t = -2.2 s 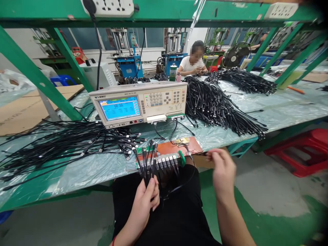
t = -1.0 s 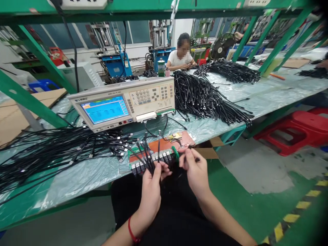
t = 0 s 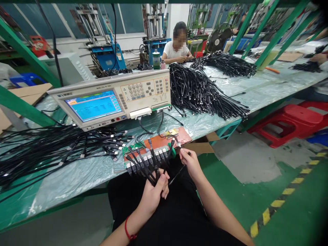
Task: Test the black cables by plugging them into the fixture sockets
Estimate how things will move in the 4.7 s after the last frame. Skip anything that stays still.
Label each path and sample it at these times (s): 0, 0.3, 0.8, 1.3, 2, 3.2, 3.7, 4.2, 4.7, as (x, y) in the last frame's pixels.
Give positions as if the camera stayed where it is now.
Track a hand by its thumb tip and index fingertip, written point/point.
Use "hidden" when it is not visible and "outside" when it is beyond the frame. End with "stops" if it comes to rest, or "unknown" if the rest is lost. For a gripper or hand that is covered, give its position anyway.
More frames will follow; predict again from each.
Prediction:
bunch of black cables: (160, 174) (161, 174) (158, 176) (161, 176) (160, 176) (165, 177) (162, 176) (165, 179) (169, 179)
left hand: (164, 174)/(167, 178) (166, 173)/(169, 178) (167, 171)/(171, 179) (168, 173)/(170, 181) (166, 172)/(171, 173) (171, 176)/(174, 182) (169, 176)/(170, 183) (170, 179)/(173, 185) (176, 183)/(178, 189)
right hand: (181, 149)/(182, 159) (180, 146)/(182, 156) (181, 146)/(178, 152) (181, 146)/(180, 153) (193, 148)/(188, 149) (182, 148)/(182, 156) (181, 147)/(180, 152) (182, 149)/(184, 156) (174, 157)/(175, 159)

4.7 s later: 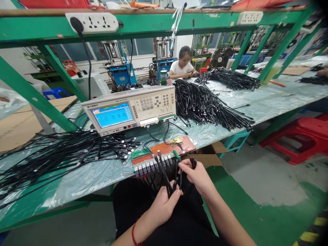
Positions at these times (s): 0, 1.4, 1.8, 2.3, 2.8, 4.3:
left hand: (180, 188)/(181, 195) (174, 180)/(177, 188) (177, 181)/(181, 191) (179, 183)/(182, 195) (178, 183)/(181, 195) (171, 177)/(175, 182)
right hand: (178, 163)/(179, 166) (185, 155)/(187, 163) (185, 154)/(185, 161) (184, 152)/(182, 159) (185, 154)/(186, 161) (184, 153)/(184, 162)

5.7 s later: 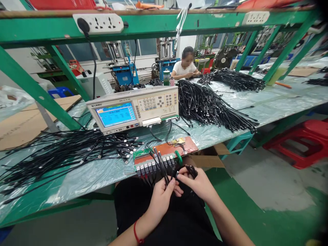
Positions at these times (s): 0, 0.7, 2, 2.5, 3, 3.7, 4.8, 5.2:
bunch of black cables: (173, 181) (177, 187) (180, 185) (180, 188) stops
left hand: (176, 177)/(178, 184) (171, 174)/(175, 177) (179, 179)/(181, 176) (180, 180)/(182, 177) (168, 175)/(174, 172) (177, 176)/(181, 182) (179, 176)/(182, 184) (182, 176)/(185, 183)
right hand: (178, 175)/(183, 176) (189, 156)/(186, 163) (186, 155)/(189, 164) (185, 163)/(191, 171) (187, 159)/(188, 172) (185, 155)/(190, 161) (184, 152)/(190, 162) (178, 169)/(182, 174)

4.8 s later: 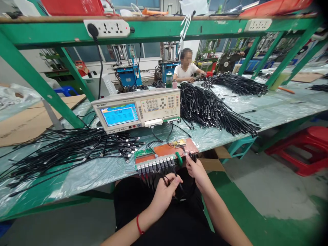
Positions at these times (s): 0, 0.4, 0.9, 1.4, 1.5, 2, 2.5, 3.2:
left hand: (179, 177)/(182, 184) (182, 177)/(184, 184) (166, 168)/(172, 166) (168, 168)/(173, 168) (172, 168)/(176, 171) (180, 172)/(186, 187) (181, 174)/(186, 188) (175, 174)/(178, 184)
right hand: (185, 154)/(190, 163) (178, 170)/(182, 175) (189, 159)/(190, 165) (188, 157)/(191, 163) (188, 156)/(189, 162) (187, 155)/(186, 162) (188, 158)/(188, 166) (193, 166)/(194, 175)

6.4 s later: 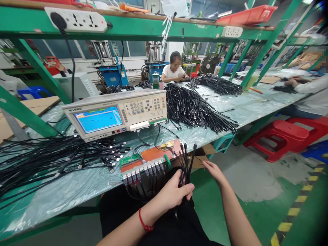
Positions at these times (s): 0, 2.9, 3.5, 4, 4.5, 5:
bunch of black cables: (183, 179) outside outside outside outside (152, 222)
left hand: (196, 184)/(189, 180) outside outside unknown

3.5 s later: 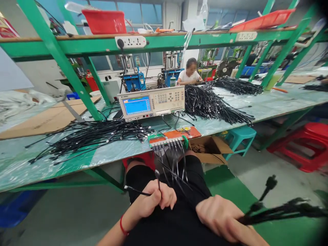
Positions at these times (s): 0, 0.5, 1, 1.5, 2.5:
bunch of black cables: (190, 195) (195, 210) (191, 194) (174, 174) (175, 160)
left hand: (159, 193)/(160, 210) outside (180, 211)/(179, 209) (153, 156)/(157, 158) (167, 155)/(174, 161)

